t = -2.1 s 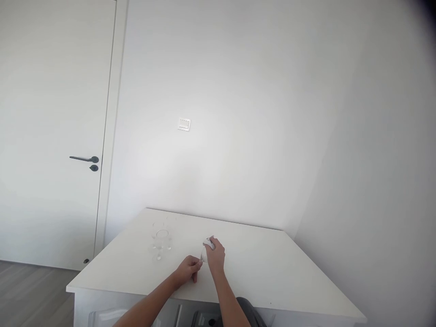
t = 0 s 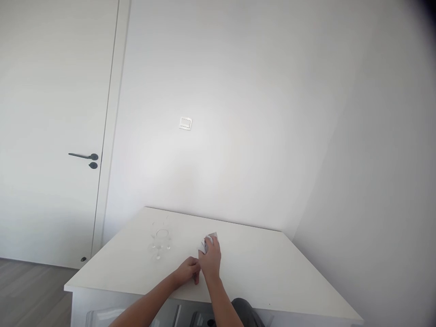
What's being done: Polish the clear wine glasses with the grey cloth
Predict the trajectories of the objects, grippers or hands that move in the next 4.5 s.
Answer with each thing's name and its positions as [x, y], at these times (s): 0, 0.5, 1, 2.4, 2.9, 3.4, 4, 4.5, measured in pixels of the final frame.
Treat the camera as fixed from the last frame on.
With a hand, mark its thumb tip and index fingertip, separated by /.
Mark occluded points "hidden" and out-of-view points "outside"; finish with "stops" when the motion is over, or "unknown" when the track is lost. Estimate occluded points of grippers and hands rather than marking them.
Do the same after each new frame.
grey cloth: [207, 243] [199, 247] [199, 245] [191, 269] [192, 276] [193, 277] [194, 258] [194, 259]
clear wine glass: [203, 253] [196, 253] [197, 253] [181, 256] [183, 258] [183, 261] [183, 256] [182, 255]
left hand: [206, 264]/[200, 276] [197, 249]/[197, 262] [198, 250]/[203, 258] [184, 249]/[180, 254] [182, 247]/[180, 250] [182, 249]/[184, 253] [182, 246]/[181, 249] [177, 243]/[178, 246]
right hand: [204, 251]/[204, 240] [199, 241]/[195, 247] [196, 245]/[199, 244] [186, 268]/[192, 269] [188, 267]/[193, 264] [187, 270]/[194, 266] [202, 245]/[203, 250] [199, 241]/[194, 248]

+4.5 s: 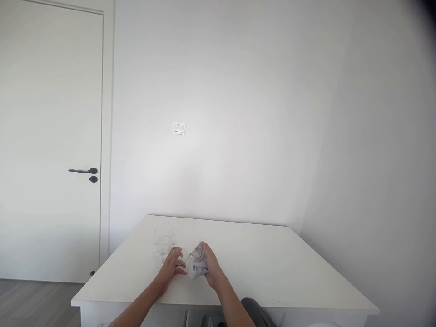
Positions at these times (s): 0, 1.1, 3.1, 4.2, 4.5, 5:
grey cloth: [198, 262] hidden [193, 279] [192, 263] [202, 273] [204, 253]
left hand: [179, 247]/[181, 250] [185, 250]/[185, 258] [187, 252]/[187, 259] [182, 249]/[183, 256] stops

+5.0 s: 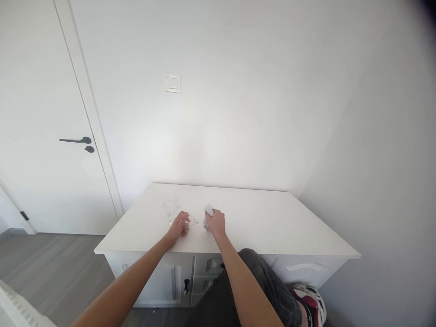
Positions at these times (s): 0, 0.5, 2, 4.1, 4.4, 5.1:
grey cloth: [208, 215] [200, 225] [212, 222] [222, 209] stops
clear wine glass: [194, 221] [192, 220] [251, 203] stops
left hand: [186, 213]/[189, 217] [191, 217]/[188, 217] [195, 223]/[190, 226] [203, 214]/[201, 210] [209, 214]/[204, 209] [209, 215]/[203, 210]
right hand: [208, 213]/[207, 217] [203, 228]/[202, 224] [215, 220]/[216, 216] [226, 203]/[222, 207] unknown

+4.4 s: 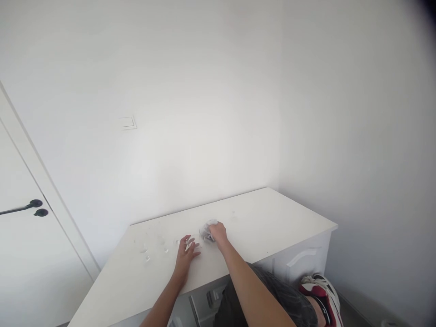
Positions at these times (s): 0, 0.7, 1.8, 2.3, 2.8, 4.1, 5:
grey cloth: [207, 230] [205, 230] [203, 226] [208, 226] [222, 226] [216, 229] [211, 230]
clear wine glass: [193, 242] [193, 242] [193, 242] [191, 242] [199, 230] [211, 227] [208, 227]
left hand: [194, 241]/[190, 237] [194, 242]/[189, 239] [194, 240]/[190, 238] [192, 239]/[188, 238] [201, 225]/[197, 225] [212, 228]/[211, 220] [206, 224]/[207, 221]

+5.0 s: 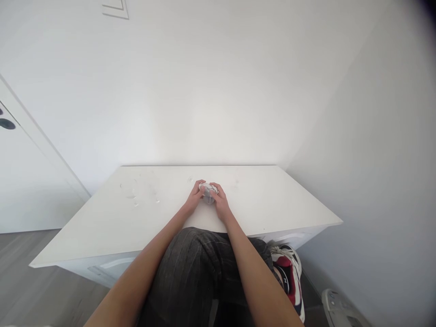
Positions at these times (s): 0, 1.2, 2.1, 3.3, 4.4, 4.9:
grey cloth: [209, 193] [199, 194] [202, 197] [219, 195] [211, 197] [213, 196]
clear wine glass: [206, 190] [194, 186] [196, 194] [209, 194] [203, 197] [206, 200]
left hand: [205, 186]/[206, 183] [198, 183]/[195, 181] [195, 185]/[193, 193] [200, 195]/[197, 186] [203, 200]/[200, 197] [203, 206]/[199, 209]
right hand: [211, 191]/[211, 185] [206, 186]/[203, 183] [207, 191]/[203, 190] [222, 190]/[223, 189] [218, 191]/[219, 190] [220, 190]/[219, 188]

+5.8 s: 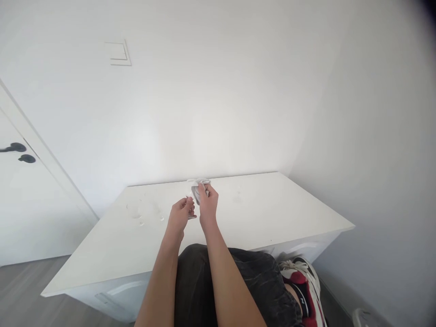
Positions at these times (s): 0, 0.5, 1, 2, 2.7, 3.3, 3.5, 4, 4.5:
grey cloth: [200, 191] [203, 196] [207, 192] [205, 193] [199, 196] [194, 203] stops
clear wine glass: [196, 197] [198, 204] [203, 199] [201, 200] [196, 203] [190, 206] [190, 206] [187, 206] [184, 204]
left hand: [196, 195]/[195, 205] [200, 201]/[200, 211] [204, 205]/[198, 216] [202, 202]/[199, 215] [199, 200]/[200, 213] [191, 208]/[183, 201] [191, 208]/[186, 195] [189, 208]/[183, 192] [187, 195]/[183, 195]
right hand: [203, 183]/[205, 193] [215, 188]/[198, 196] [211, 189]/[206, 187] [202, 192]/[203, 189] [203, 192]/[198, 202] [194, 198]/[189, 198] [195, 198]/[189, 199] [189, 203]/[186, 201] [188, 209]/[190, 209]

